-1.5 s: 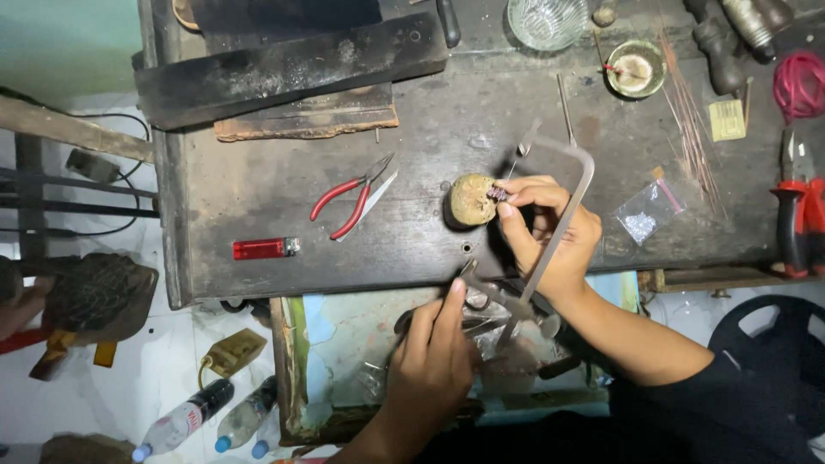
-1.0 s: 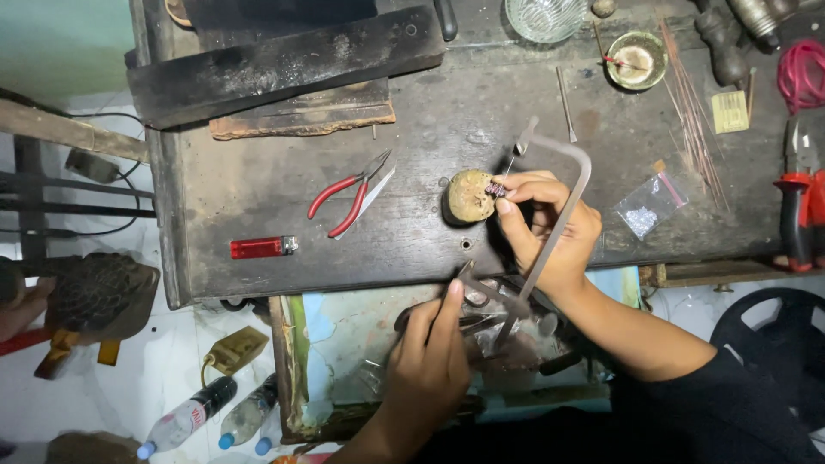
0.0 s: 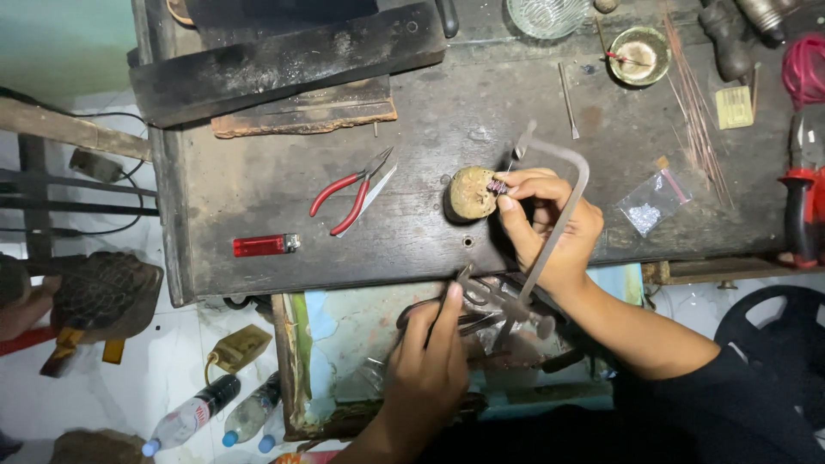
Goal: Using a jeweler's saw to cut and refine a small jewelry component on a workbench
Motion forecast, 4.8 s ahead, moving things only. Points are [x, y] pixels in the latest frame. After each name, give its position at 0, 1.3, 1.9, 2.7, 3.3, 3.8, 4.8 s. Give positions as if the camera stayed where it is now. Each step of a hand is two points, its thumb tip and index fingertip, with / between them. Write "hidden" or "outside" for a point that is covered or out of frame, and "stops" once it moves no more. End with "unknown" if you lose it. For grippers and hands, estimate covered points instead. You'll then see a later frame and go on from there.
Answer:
metal jeweler's saw: [548, 247] [552, 239] [541, 261] [542, 260] [480, 249] [420, 225] [415, 225]
left hand: [454, 323]/[455, 301] [451, 317]/[457, 285] [448, 332]/[448, 313] [445, 332]/[448, 301] [446, 334]/[446, 295] [444, 320]/[450, 281] [438, 317]/[449, 280]

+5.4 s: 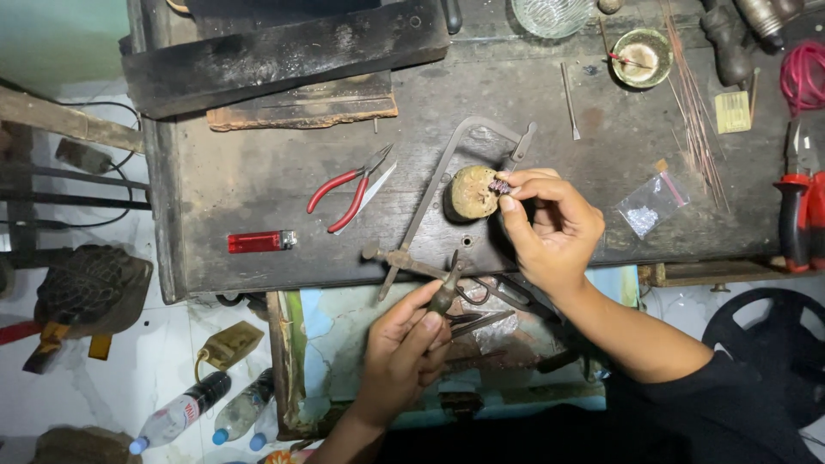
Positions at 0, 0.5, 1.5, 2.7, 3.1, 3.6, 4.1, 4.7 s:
metal jeweler's saw: [415, 223] [412, 228] [379, 225] [395, 221] [395, 221] [448, 234] [443, 222] [460, 238]
small ridged copper jewelry piece: [500, 187] [503, 186] [515, 182] [563, 235] [555, 221] [521, 173] [522, 189] [510, 185]
left hand: [437, 318]/[446, 282] [433, 325]/[443, 288] [405, 323]/[412, 284] [416, 316]/[424, 282] [416, 316]/[424, 282] [435, 328]/[429, 292] [438, 311]/[435, 279] [438, 314]/[436, 279]
right hand: [509, 194]/[516, 199] [510, 193]/[517, 199] [522, 193]/[535, 196] [549, 249]/[611, 249] [543, 232]/[588, 226] [528, 184]/[530, 170] [532, 189]/[535, 175] [517, 185]/[519, 178]

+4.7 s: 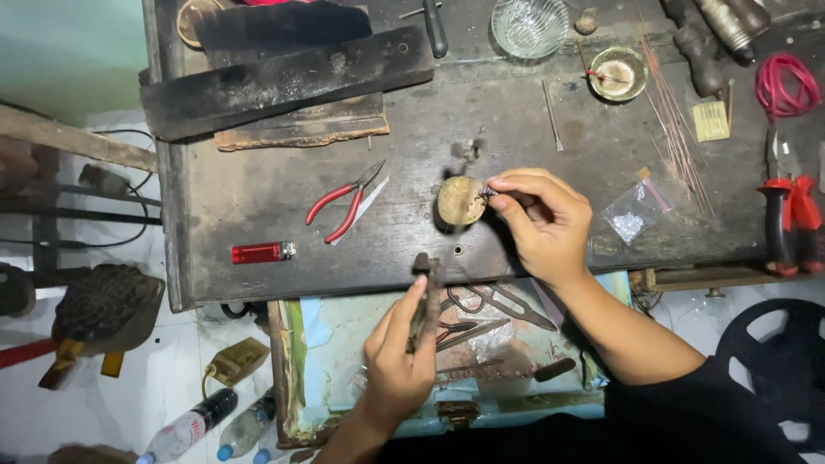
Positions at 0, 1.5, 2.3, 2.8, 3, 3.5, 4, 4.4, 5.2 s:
metal jeweler's saw: [445, 245] [519, 233] [528, 233] [534, 227] [534, 229] [531, 228] [521, 245] [522, 257] [536, 236]
left hand: [426, 319]/[422, 284] [443, 301]/[443, 267] [445, 306]/[447, 268] [450, 301]/[452, 263] [450, 303]/[451, 264] [449, 305]/[449, 267] [444, 323]/[442, 315] [447, 329]/[443, 319] [452, 310]/[450, 306]
right hand: [495, 193]/[496, 187] [481, 202]/[492, 197] [491, 200]/[493, 198] [490, 199]/[492, 197] [491, 199]/[492, 198] [490, 200]/[492, 198] [489, 200]/[491, 200] [491, 202]/[496, 199] [491, 202]/[497, 204]

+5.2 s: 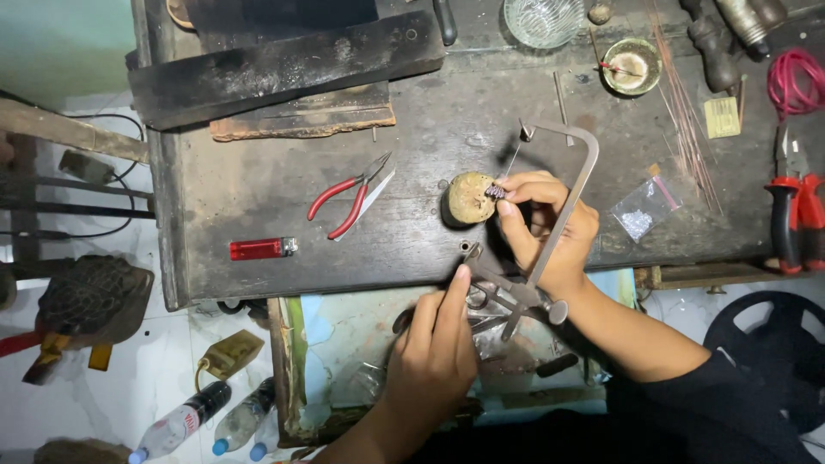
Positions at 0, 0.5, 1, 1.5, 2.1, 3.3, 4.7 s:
metal jeweler's saw: [554, 237] [549, 247] [542, 259] [540, 266] [548, 244] [540, 262] [530, 268]
left hand: [467, 313]/[463, 308] [457, 322]/[457, 310] [459, 335]/[455, 324] [458, 340]/[451, 315] [450, 327]/[452, 303] [450, 341]/[448, 303] [448, 346]/[443, 306]

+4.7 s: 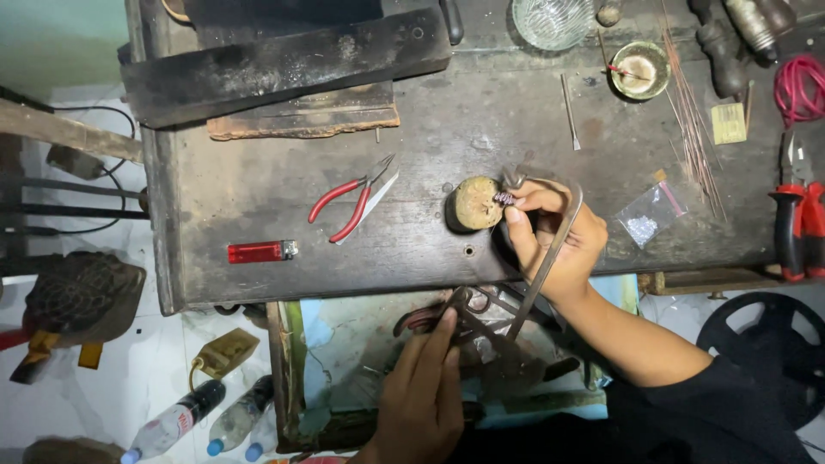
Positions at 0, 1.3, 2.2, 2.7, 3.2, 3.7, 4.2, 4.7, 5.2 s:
metal jeweler's saw: [541, 273] [555, 259] [448, 238] [421, 239] [422, 225] [425, 216] [415, 236] [416, 229] [419, 228]
left hand: [455, 352]/[451, 311] [464, 336]/[462, 298] [451, 333]/[459, 296] [442, 338]/[447, 298] [444, 328]/[452, 289] [444, 324]/[454, 284] [435, 338]/[445, 300] [434, 333]/[448, 293] [440, 330]/[452, 291]

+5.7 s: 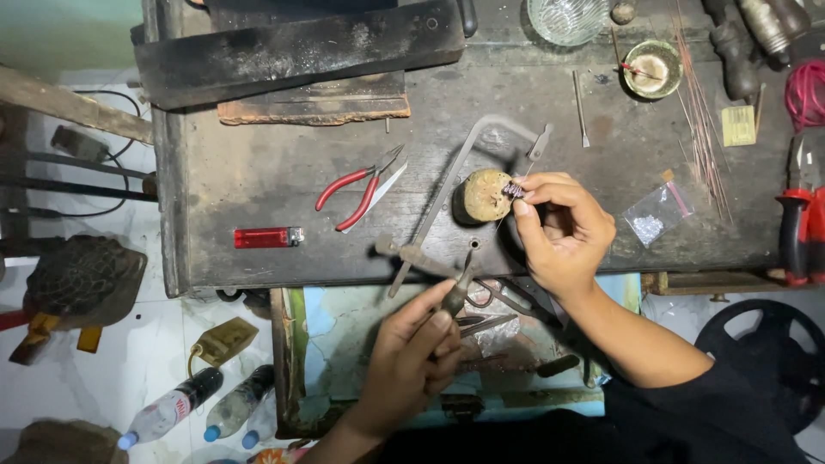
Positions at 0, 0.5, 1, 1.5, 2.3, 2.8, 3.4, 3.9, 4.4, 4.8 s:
metal jeweler's saw: [431, 213] [425, 219] [428, 218] [425, 227] [420, 195] [415, 191] stops
small ridged copper jewelry piece: [514, 191] [513, 191] [513, 191] [513, 190] [597, 236] [617, 262] [601, 257] [592, 259] [588, 263] [586, 268]
left hand: [447, 318]/[459, 280] [440, 322]/[453, 284] [443, 321]/[455, 283] [441, 331]/[450, 290] [436, 291]/[442, 255] [435, 287]/[442, 254] stops
right hand: [523, 197]/[528, 203] [522, 197]/[528, 204] [522, 196]/[527, 204] [522, 196]/[527, 203] [596, 253]/[640, 247] [605, 275]/[664, 276] [579, 269]/[642, 282] [581, 276]/[638, 277] [606, 281]/[607, 268] [606, 283]/[601, 266]

